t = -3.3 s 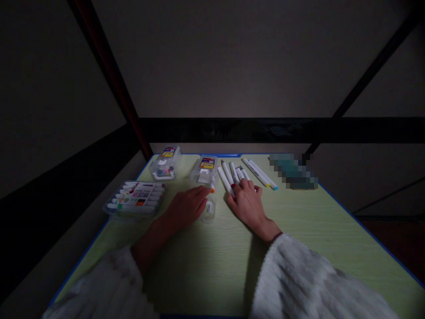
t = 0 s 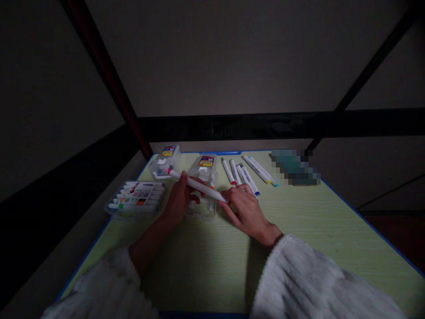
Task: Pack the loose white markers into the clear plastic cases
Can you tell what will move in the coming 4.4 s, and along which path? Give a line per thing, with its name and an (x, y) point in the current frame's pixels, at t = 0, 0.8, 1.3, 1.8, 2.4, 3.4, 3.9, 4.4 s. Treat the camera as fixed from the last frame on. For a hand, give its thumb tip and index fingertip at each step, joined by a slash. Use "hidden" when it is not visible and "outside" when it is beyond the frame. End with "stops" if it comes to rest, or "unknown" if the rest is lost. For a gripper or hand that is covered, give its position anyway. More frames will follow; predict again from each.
white marker with pink ends: (199, 186) (198, 187) (195, 186) (193, 187) (191, 187) (190, 192) stops
left hand: (188, 171)/(202, 185) (190, 173)/(197, 183) (186, 172)/(194, 183) (184, 172)/(193, 183) (183, 173)/(191, 185) (188, 182)/(196, 192) stops
right hand: (222, 203)/(221, 203) (219, 204)/(220, 204) (217, 206)/(216, 203) (217, 207)/(214, 203) (216, 205)/(212, 195) (216, 206)/(214, 202) stops

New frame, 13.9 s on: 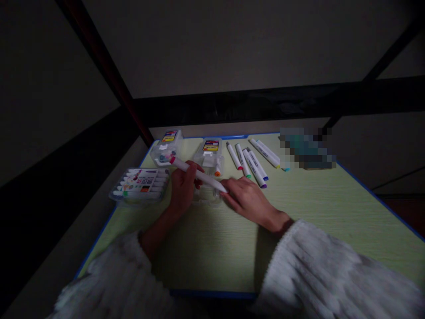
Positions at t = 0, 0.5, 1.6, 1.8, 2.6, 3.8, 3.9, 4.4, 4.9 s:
white marker with pink ends: (199, 175) (198, 175) (197, 170) (190, 170) (177, 164) (206, 172) (208, 172) (211, 176) (212, 176)
left hand: (196, 162)/(202, 174) (197, 162)/(202, 174) (195, 162)/(193, 165) (183, 158)/(182, 165) (188, 160)/(192, 159) (209, 174)/(215, 165) (210, 176)/(217, 167) (209, 181)/(222, 173) (209, 182)/(220, 174)
right hand: (221, 194)/(219, 189) (221, 194)/(219, 189) (225, 188)/(221, 182) (226, 189)/(221, 181) (226, 191)/(221, 186) (215, 208)/(220, 209) stops

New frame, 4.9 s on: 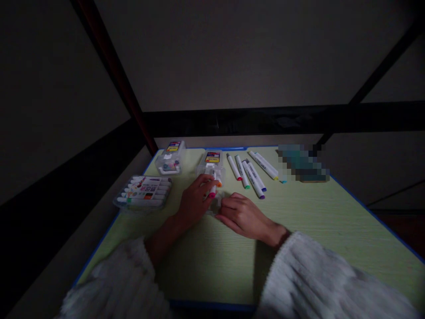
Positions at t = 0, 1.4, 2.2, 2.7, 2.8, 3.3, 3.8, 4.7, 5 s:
white marker with pink ends: (214, 185) (215, 185) (215, 183) (214, 181) (214, 181) (215, 179) stops

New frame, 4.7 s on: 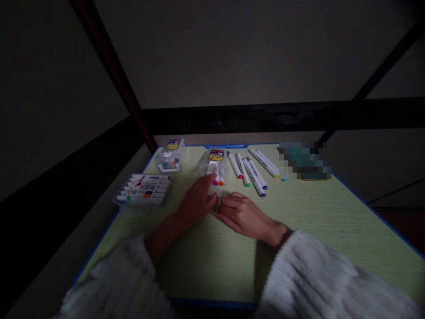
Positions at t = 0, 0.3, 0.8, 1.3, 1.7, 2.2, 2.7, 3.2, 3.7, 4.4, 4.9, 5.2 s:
white marker with pink ends: (216, 175) (215, 175) (217, 170) (218, 166) stops
white marker with purple ends: (253, 177) (253, 177) (253, 177) (253, 177) (253, 177) (251, 170) (252, 171) (251, 158) (234, 161) (227, 166) (223, 168) (222, 167)
left hand: (215, 194)/(219, 177) (215, 193)/(217, 176) (217, 193)/(218, 174) (218, 195)/(220, 175) (218, 196)/(225, 183) (216, 195)/(224, 188) (219, 198)/(227, 192) (221, 200)/(230, 196) (221, 202)/(232, 186) (223, 203)/(236, 185) stops
right hand: (216, 216)/(219, 217) (215, 216)/(220, 216) (223, 207)/(229, 208) (227, 205)/(233, 203) (253, 181)/(254, 183) (255, 183)/(258, 180) (255, 183)/(260, 183) (255, 175)/(260, 179) (241, 184)/(244, 188) (235, 190)/(237, 194) (232, 193)/(234, 198) (232, 194)/(233, 198)

